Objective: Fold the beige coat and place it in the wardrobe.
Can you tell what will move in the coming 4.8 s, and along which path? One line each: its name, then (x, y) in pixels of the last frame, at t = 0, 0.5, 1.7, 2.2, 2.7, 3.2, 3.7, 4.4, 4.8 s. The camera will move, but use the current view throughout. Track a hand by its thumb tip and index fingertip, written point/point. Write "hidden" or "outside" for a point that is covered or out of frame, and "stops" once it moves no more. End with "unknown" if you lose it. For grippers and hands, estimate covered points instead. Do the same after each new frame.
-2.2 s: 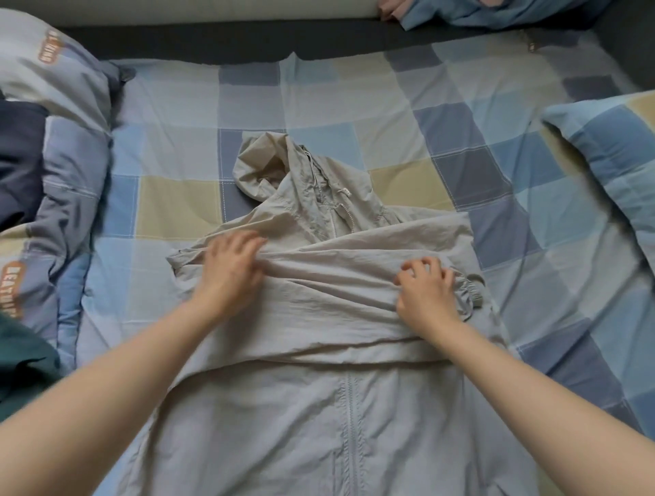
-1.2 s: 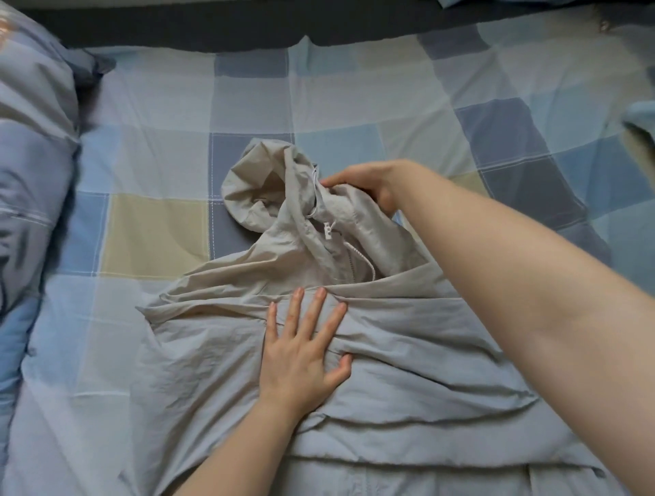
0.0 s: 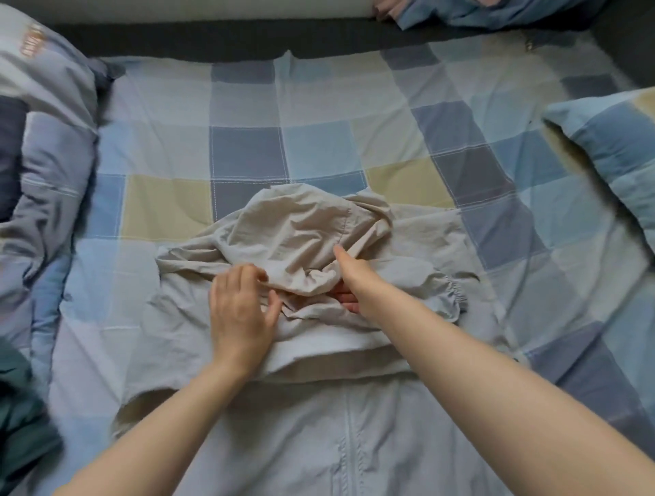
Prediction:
beige hooded coat: (327, 358) (327, 356) (346, 366) (332, 383) (333, 400) (344, 449) (336, 476) (257, 456) (212, 444)
left hand: (270, 292)/(262, 281) (256, 245)/(217, 226) (304, 349)/(318, 341) (292, 370)/(295, 365) (329, 427)/(346, 371) (493, 486)/(469, 439) (418, 405)/(431, 408) (228, 432)/(239, 422) (110, 425)/(115, 426)
right hand: (332, 247)/(332, 270) (359, 250)/(354, 244) (439, 296)/(412, 248) (393, 358)/(379, 351) (474, 391)/(485, 360) (513, 422)/(499, 400) (486, 422)/(458, 417) (271, 224)/(292, 200) (139, 244)/(145, 228)

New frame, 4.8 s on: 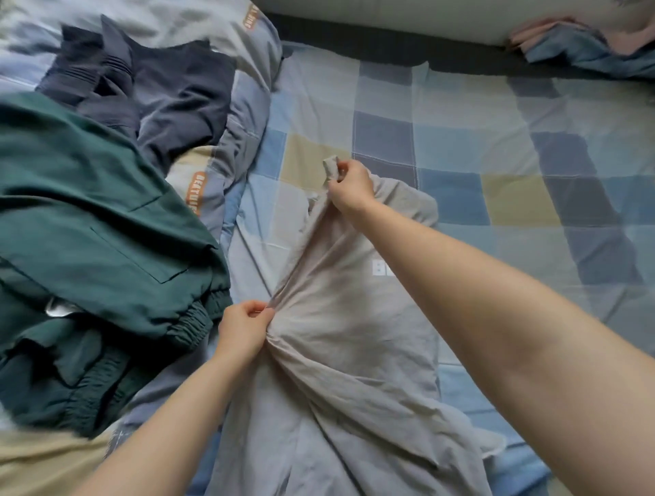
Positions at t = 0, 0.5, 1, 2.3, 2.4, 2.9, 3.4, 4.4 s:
beige hooded coat: (348, 348) (345, 359) (353, 397) (348, 399) (348, 396) (355, 424) (344, 395) (341, 396)
left hand: (271, 312)/(275, 314) (262, 313)/(262, 324) (272, 352)/(255, 343) outside outside outside outside outside
right hand: (329, 180)/(330, 171) (388, 255)/(379, 244) (441, 429)/(438, 423) outside outside outside outside outside

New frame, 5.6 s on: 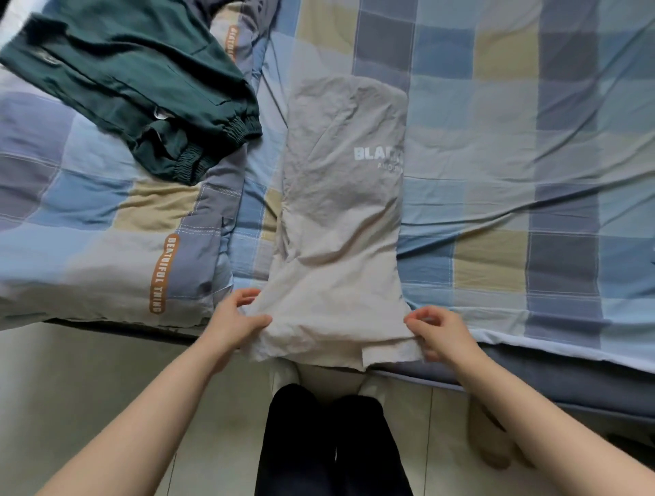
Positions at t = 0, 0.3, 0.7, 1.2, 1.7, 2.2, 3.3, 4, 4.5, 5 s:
beige hooded coat: (340, 225) (341, 174) (341, 170) (342, 211) (340, 222) (340, 219) (336, 228) (347, 223) (345, 233) (346, 233)
left hand: (268, 321)/(262, 296) (256, 166)/(267, 172) (297, 235)/(290, 231) (288, 284)/(277, 291) (258, 274)/(266, 265) (290, 254)/(313, 248) (290, 222)/(283, 204) (331, 212)/(326, 187) (310, 233)/(302, 210) (300, 224)/(291, 227)
right hand: (408, 324)/(407, 321) (429, 190)/(418, 192) (387, 208)/(379, 230) (396, 286)/(400, 299) (431, 272)/(414, 250) (401, 261)/(368, 270) (405, 217)/(396, 225) (370, 212)/(375, 190) (384, 228)/(396, 207) (397, 229)/(414, 217)

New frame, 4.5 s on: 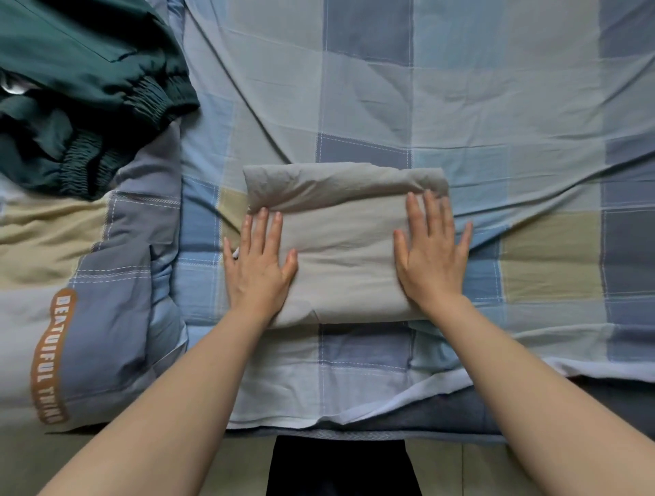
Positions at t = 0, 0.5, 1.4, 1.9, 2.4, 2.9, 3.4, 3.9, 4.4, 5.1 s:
left hand: (291, 251)/(275, 216) (274, 240)/(262, 245) unknown
right hand: (399, 231)/(413, 198) (421, 233)/(442, 211) unknown

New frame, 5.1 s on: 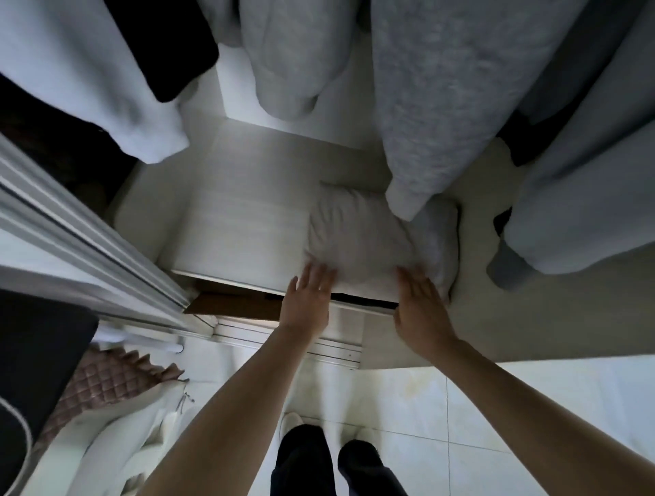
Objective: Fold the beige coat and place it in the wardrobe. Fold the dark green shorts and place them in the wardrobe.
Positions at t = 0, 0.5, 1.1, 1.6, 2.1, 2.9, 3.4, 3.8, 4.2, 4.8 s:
left hand: (320, 302)/(332, 265) (317, 435)/(309, 403) outside unknown
right hand: (404, 326)/(400, 280) (378, 401)/(362, 356) outside unknown

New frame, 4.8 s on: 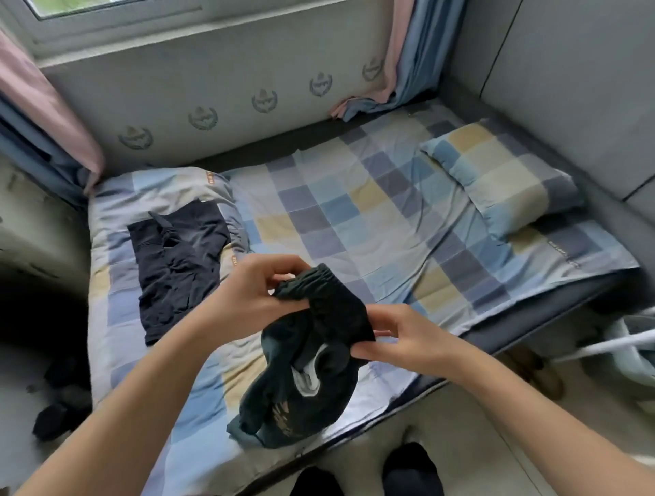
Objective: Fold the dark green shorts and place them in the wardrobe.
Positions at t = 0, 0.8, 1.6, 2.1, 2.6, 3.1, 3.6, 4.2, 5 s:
dark green shorts: (304, 363) (410, 297) (394, 297) (387, 285) (413, 268) (408, 273) (424, 314) (391, 339) (363, 304)
left hand: (314, 304)/(318, 292) (360, 281)/(408, 279) (277, 278)/(288, 280) (314, 260)/(292, 255) (340, 245)/(347, 246) (364, 292)/(362, 250) (343, 270)/(343, 265) (321, 286)/(322, 287) (395, 309)/(387, 295)
right hand: (349, 345)/(340, 331) (569, 237)/(553, 246) (497, 246)/(513, 243) (511, 215)/(515, 213) (530, 178)/(543, 169) (534, 208)/(523, 207) (493, 190)/(486, 193) (416, 244)/(414, 246) (428, 262)/(435, 267)

